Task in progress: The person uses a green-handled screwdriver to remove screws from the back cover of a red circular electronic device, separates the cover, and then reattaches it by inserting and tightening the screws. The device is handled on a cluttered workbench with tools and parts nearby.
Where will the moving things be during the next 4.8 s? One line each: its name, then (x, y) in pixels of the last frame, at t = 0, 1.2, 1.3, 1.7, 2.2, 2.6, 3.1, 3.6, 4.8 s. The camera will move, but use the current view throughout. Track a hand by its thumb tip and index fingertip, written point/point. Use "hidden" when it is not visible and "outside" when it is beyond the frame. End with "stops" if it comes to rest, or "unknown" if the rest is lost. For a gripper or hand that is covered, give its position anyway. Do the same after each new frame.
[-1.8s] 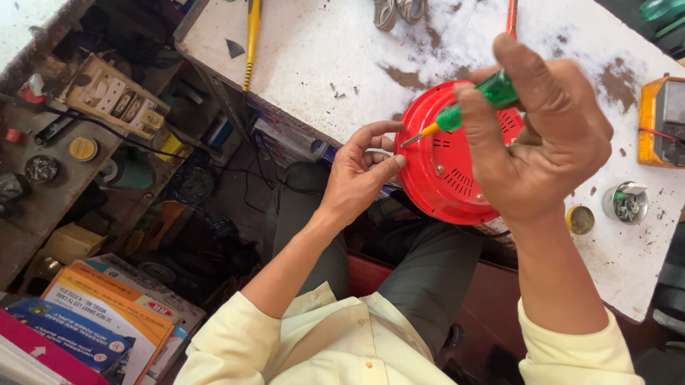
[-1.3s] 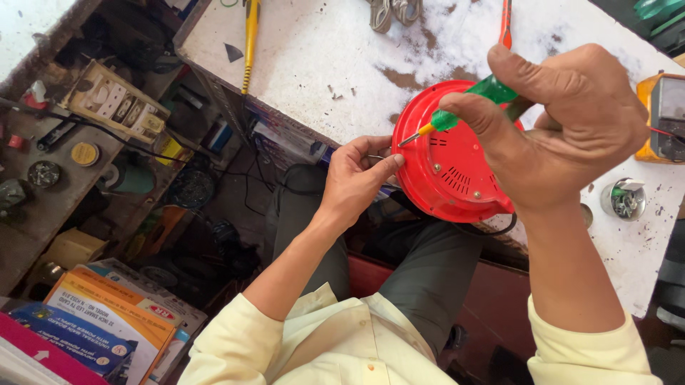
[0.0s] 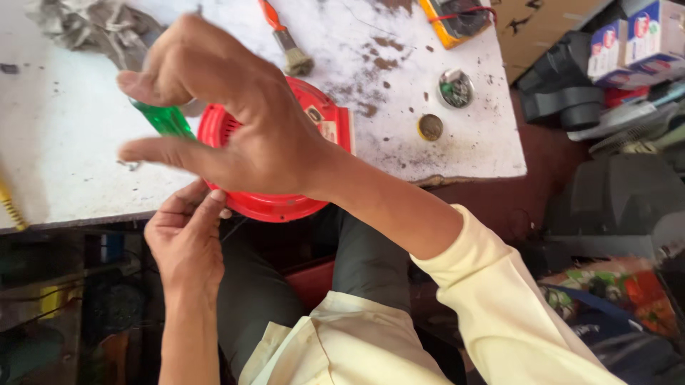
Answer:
green-handled screwdriver: (168, 121) (190, 113) (181, 127) (175, 134) (203, 121) (186, 134) (198, 140) (193, 131) (279, 67)
red circular electronic device: (273, 150) (284, 153) (278, 149) (279, 146) (287, 151) (265, 162) (267, 160) (268, 162) (276, 155)
left hand: (223, 190)/(217, 176) (212, 196)/(205, 181) (209, 194)/(203, 188) (196, 199)/(191, 193) (221, 193)/(214, 178) (232, 193)/(216, 173) (236, 190)/(221, 172) (237, 192)/(222, 172) (117, 167)/(110, 164)
right hand: (132, 141)/(168, 108) (146, 141)/(152, 109) (139, 143)/(154, 117) (127, 141)/(146, 126) (150, 148)/(171, 119) (179, 129)/(220, 116) (182, 115)/(228, 98) (197, 113)/(240, 89) (273, 100)/(317, 24)

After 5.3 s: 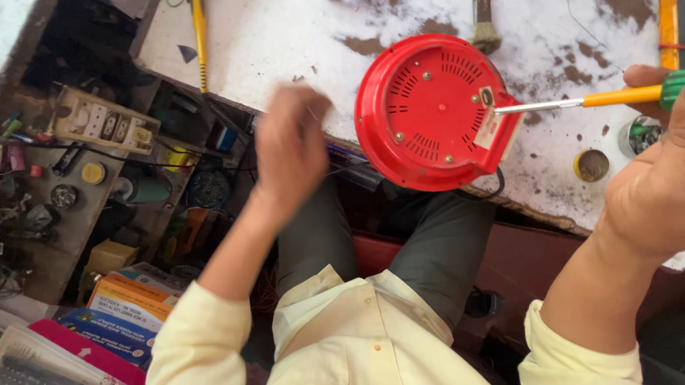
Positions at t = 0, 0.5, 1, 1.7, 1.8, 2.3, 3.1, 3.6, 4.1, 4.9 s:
green-handled screwdriver: (648, 94) (652, 147) (653, 161) (546, 168) (533, 167) (489, 165) (468, 174) (459, 156) (446, 154) (433, 147)
left hand: (320, 112)/(322, 111) (388, 187)/(404, 174) (396, 191)/(410, 178) (390, 183)/(384, 169) (392, 183)/(377, 167) (391, 179)/(368, 159) (394, 177)/(368, 156) (393, 177)/(368, 155) (394, 178)/(366, 154) (388, 173)/(364, 148)
right hand: outside/(653, 86) outside outside/(683, 160) (513, 171)/(652, 151) (502, 172)/(624, 153) (464, 168)/(559, 139) (448, 181)/(532, 152) (434, 173)/(505, 107) (459, 135)/(521, 133) (437, 130)/(491, 118)

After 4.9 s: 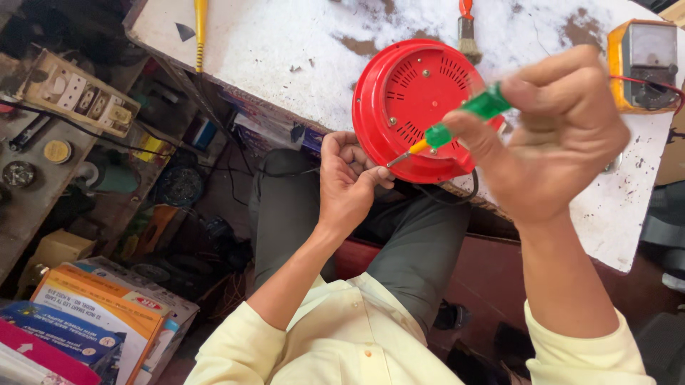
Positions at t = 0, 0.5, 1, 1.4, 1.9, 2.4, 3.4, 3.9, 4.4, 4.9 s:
green-handled screwdriver: (455, 125) (431, 122) (427, 120) (416, 105) (413, 102) (418, 107) (411, 98) (418, 98) (442, 93) (621, 147)
red circular electronic device: (424, 111) (423, 110) (429, 114) (431, 114) (432, 116) (433, 116) (435, 114) stops
left hand: (383, 165)/(362, 138) (379, 162)/(359, 132) (377, 154)/(361, 121) (376, 150)/(363, 116) (374, 146)/(363, 112) (376, 146)/(366, 112) (378, 145)/(369, 111) (379, 144)/(368, 109) (375, 144)/(371, 112) (284, 68)/(289, 67)
right hand: (463, 107)/(513, 100) (445, 101)/(492, 96) (434, 91)/(487, 84) (431, 92)/(473, 78) (437, 89)/(466, 82) (445, 86)/(484, 80) (420, 90)/(467, 74) (442, 82)/(480, 82) (437, 95)/(499, 51) (628, 138)/(665, 136)

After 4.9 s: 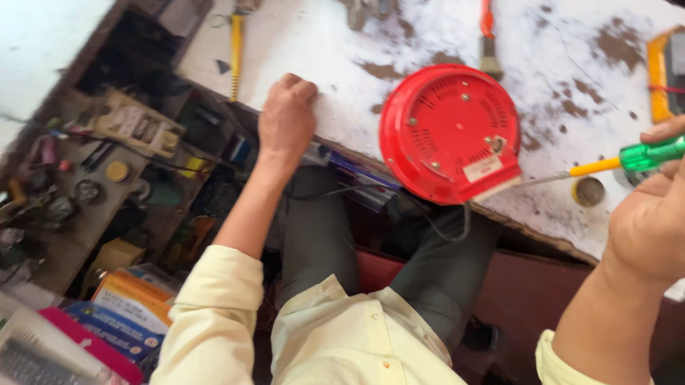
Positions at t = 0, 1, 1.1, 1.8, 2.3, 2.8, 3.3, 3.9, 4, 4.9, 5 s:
green-handled screwdriver: (632, 160) (638, 233) (634, 232) (612, 223) (612, 230) (546, 207) (507, 185) (493, 185) (486, 180) (479, 172) (486, 182)
left hand: (309, 97)/(314, 96) (423, 211)/(435, 194) (422, 212)/(434, 194) (424, 219)/(432, 209) (418, 225)/(427, 212) (415, 209)/(393, 186) (417, 196)/(392, 170) (418, 195)/(391, 168) (417, 195)/(391, 168) (418, 198)/(394, 179) (417, 199)/(394, 180)
right hand: (636, 151)/(677, 149) (666, 226)/(675, 229) (664, 225)/(672, 229) (645, 223)/(634, 226) (675, 239)/(655, 240) (569, 214)/(631, 195) (516, 190)/(570, 172) (484, 190)/(558, 162) (474, 184)/(548, 151) (503, 159)/(570, 154) (506, 168)/(573, 167)

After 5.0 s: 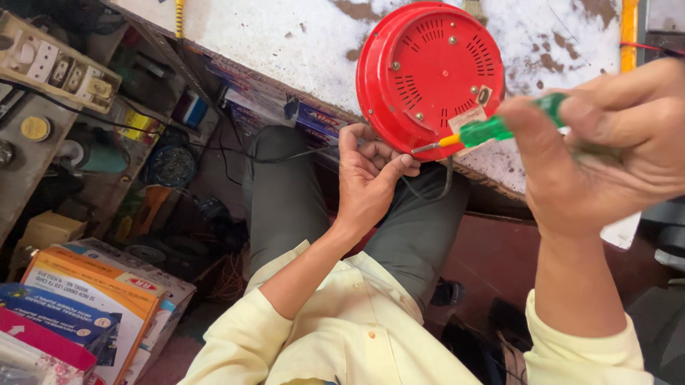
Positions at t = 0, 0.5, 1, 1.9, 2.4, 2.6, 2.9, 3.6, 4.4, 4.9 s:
green-handled screwdriver: (490, 129) (490, 114) (484, 124) (480, 133) (476, 120) (485, 125) (484, 127) outside (652, 154) (660, 140)
red circular electronic device: (431, 81) (435, 83) (434, 84) (441, 90) (439, 92) (441, 89) (427, 85) (428, 96) (410, 120) (404, 124)
left hand: (405, 154)/(379, 133) (407, 154)/(383, 134) (405, 151)/(381, 132) (408, 156)/(383, 136) (416, 158)/(389, 139) (412, 154)/(386, 137) (403, 152)/(377, 133) (286, 45)/(283, 46) (478, 67)/(487, 69) (479, 84)/(486, 79)
right hand: (516, 112)/(593, 110) (517, 105)/(574, 92) (497, 114)/(559, 114) (501, 121)/(546, 117) (490, 116)/(531, 91) (501, 108)/(544, 98) (496, 112)/(560, 91) outside (648, 140)/(674, 115) (662, 130)/outside

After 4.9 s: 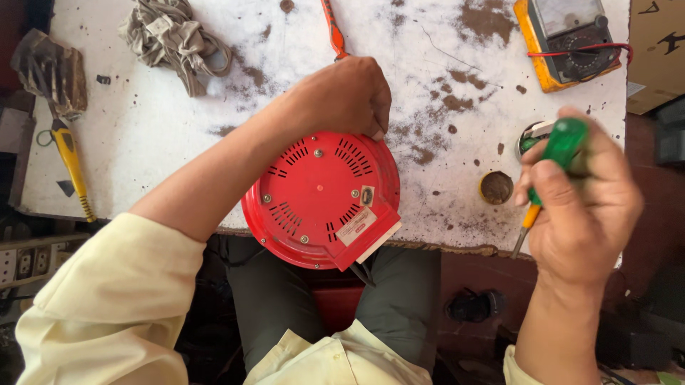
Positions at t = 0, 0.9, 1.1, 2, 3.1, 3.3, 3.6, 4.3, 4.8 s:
green-handled screwdriver: (549, 174) (442, 95) (435, 94) (413, 83) (430, 95) (433, 97) (446, 94) (443, 100) (461, 102)
left hand: (378, 135)/(383, 128) (353, 119)/(391, 122) (351, 117)/(390, 124) (356, 115)/(391, 121) (206, 197)/(193, 183) (189, 180)/(184, 171) (197, 164)/(191, 162) (318, 101)/(325, 96) (313, 112)/(324, 106)
right hand: (547, 166)/(566, 129) (436, 101)/(494, 72) (429, 99)/(488, 68) (427, 72)/(450, 35) unknown

